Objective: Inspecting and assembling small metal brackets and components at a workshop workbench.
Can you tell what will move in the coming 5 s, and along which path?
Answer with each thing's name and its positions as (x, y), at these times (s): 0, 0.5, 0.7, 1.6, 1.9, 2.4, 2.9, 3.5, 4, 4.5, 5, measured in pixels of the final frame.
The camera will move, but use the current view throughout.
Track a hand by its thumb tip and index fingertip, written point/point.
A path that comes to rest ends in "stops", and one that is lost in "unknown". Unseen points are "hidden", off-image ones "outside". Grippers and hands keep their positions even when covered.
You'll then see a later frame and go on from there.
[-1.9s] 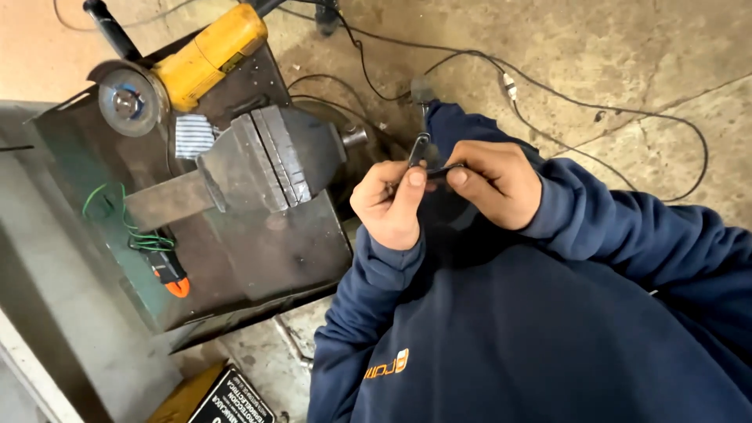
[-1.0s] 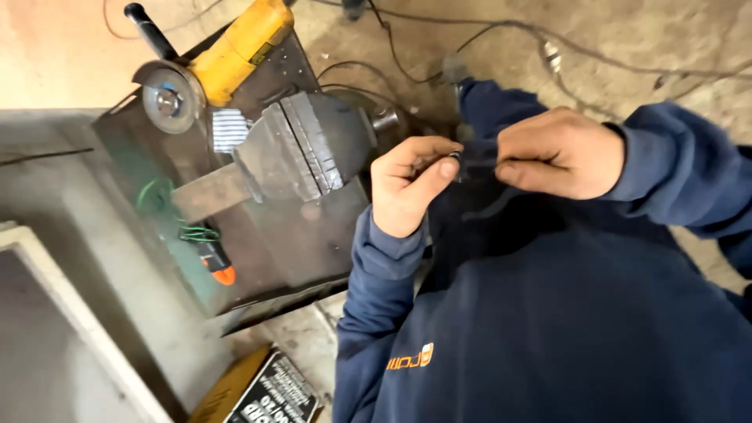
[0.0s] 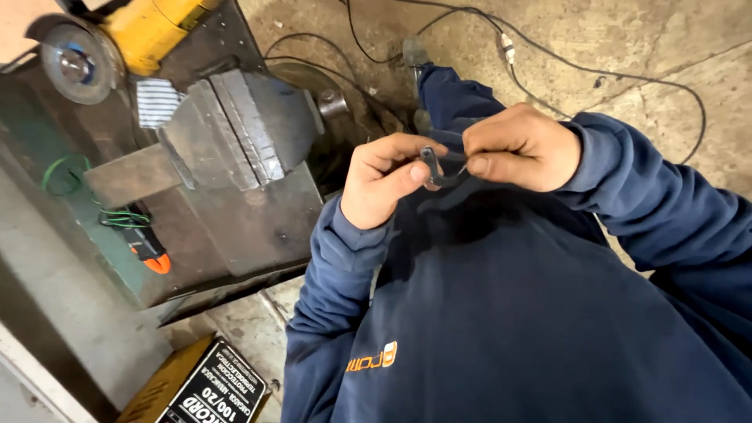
small curved metal bracket: (444, 177) (456, 174) (465, 178) (475, 191) (463, 181) (448, 172) (444, 176) (442, 181) (453, 214) (440, 234) (410, 256)
left hand: (422, 169)/(434, 151) (437, 172)/(442, 174) (441, 175)/(446, 180) (457, 187)/(458, 194) (451, 183)/(446, 188) (438, 173)/(441, 175) (424, 172)/(427, 167) (421, 176)/(423, 171) (433, 198)/(443, 201) (454, 214)/(461, 217) (461, 226)/(475, 228)
right hand: (473, 166)/(484, 169) (478, 175)/(484, 167) (496, 185)/(477, 160) (496, 201)/(486, 179) (479, 187)/(478, 177) (464, 165)/(464, 169) (461, 169)/(463, 171) (465, 187)/(465, 181) (490, 224)/(472, 207) (509, 251)/(477, 250) (489, 256)/(470, 257)

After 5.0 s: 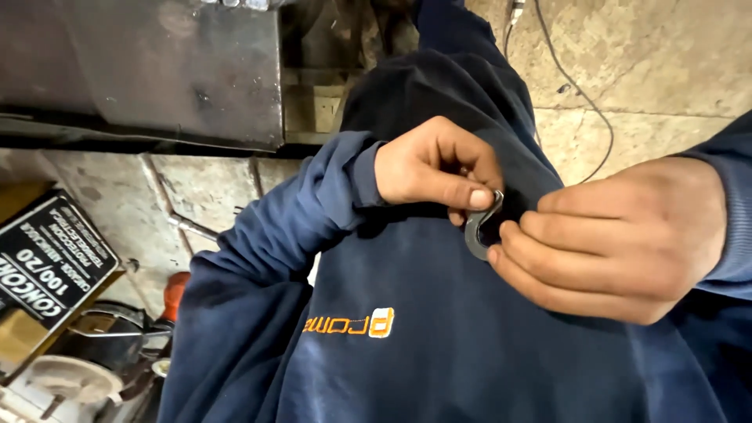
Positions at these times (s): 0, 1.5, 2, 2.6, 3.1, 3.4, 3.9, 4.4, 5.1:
small curved metal bracket: (475, 230) (437, 63) outside outside hidden hidden hidden hidden hidden
left hand: (485, 196)/(493, 203) (396, 77)/(396, 70) (351, 21)/(354, 17) (346, 11)/(348, 4) outside outside outside outside outside
right hand: (525, 250)/(507, 245) (503, 68)/(489, 11) (417, 126)/(409, 104) (415, 126)/(405, 102) (416, 95)/(408, 74) (408, 85)/(401, 70) (403, 90)/(399, 74) stops

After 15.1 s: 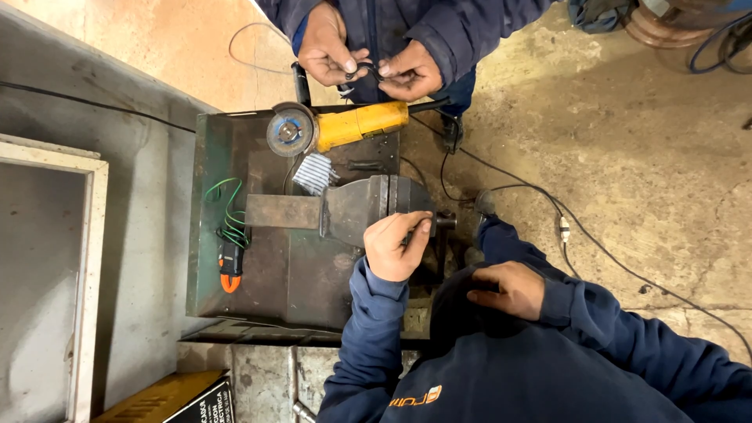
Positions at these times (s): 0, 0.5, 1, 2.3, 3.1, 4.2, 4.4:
right hand: (471, 297)/(476, 289) (472, 297)/(478, 289) (471, 297)/(475, 289) (468, 294)/(467, 284) (481, 273)/(473, 266) (469, 278)/(462, 268) (469, 279)/(461, 271)

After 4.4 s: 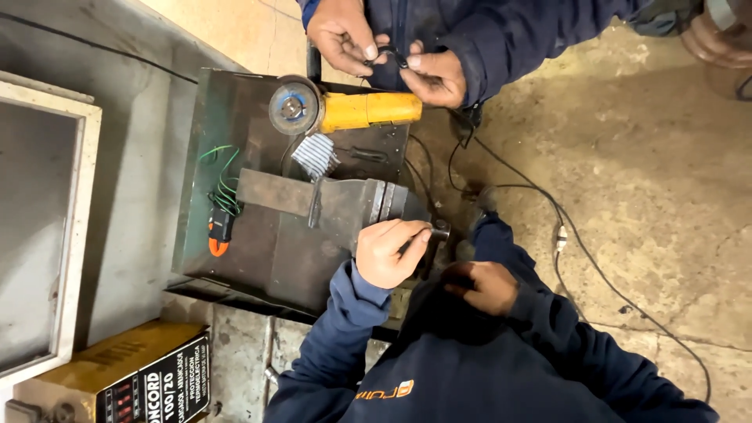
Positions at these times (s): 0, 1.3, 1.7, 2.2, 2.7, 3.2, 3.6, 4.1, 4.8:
small curved metal bracket: (390, 51) (390, 51) (390, 51) (390, 51) (390, 51) (483, 167) (477, 179) (491, 247) (597, 322)
left hand: (425, 232)/(426, 226) (425, 233)/(426, 226) (426, 233)/(427, 226) (425, 233)/(427, 226) (448, 230)/(451, 201) (465, 185)/(471, 171) (457, 190)/(471, 179) (483, 258)/(483, 250) (585, 336)/(580, 333)
right hand: (450, 290)/(444, 278) (451, 290)/(445, 278) (450, 291)/(445, 278) (450, 290)/(446, 278) (462, 287)/(462, 276) (472, 292)/(470, 278) (479, 291)/(475, 277) (517, 272)/(513, 257) (619, 323)/(610, 326)

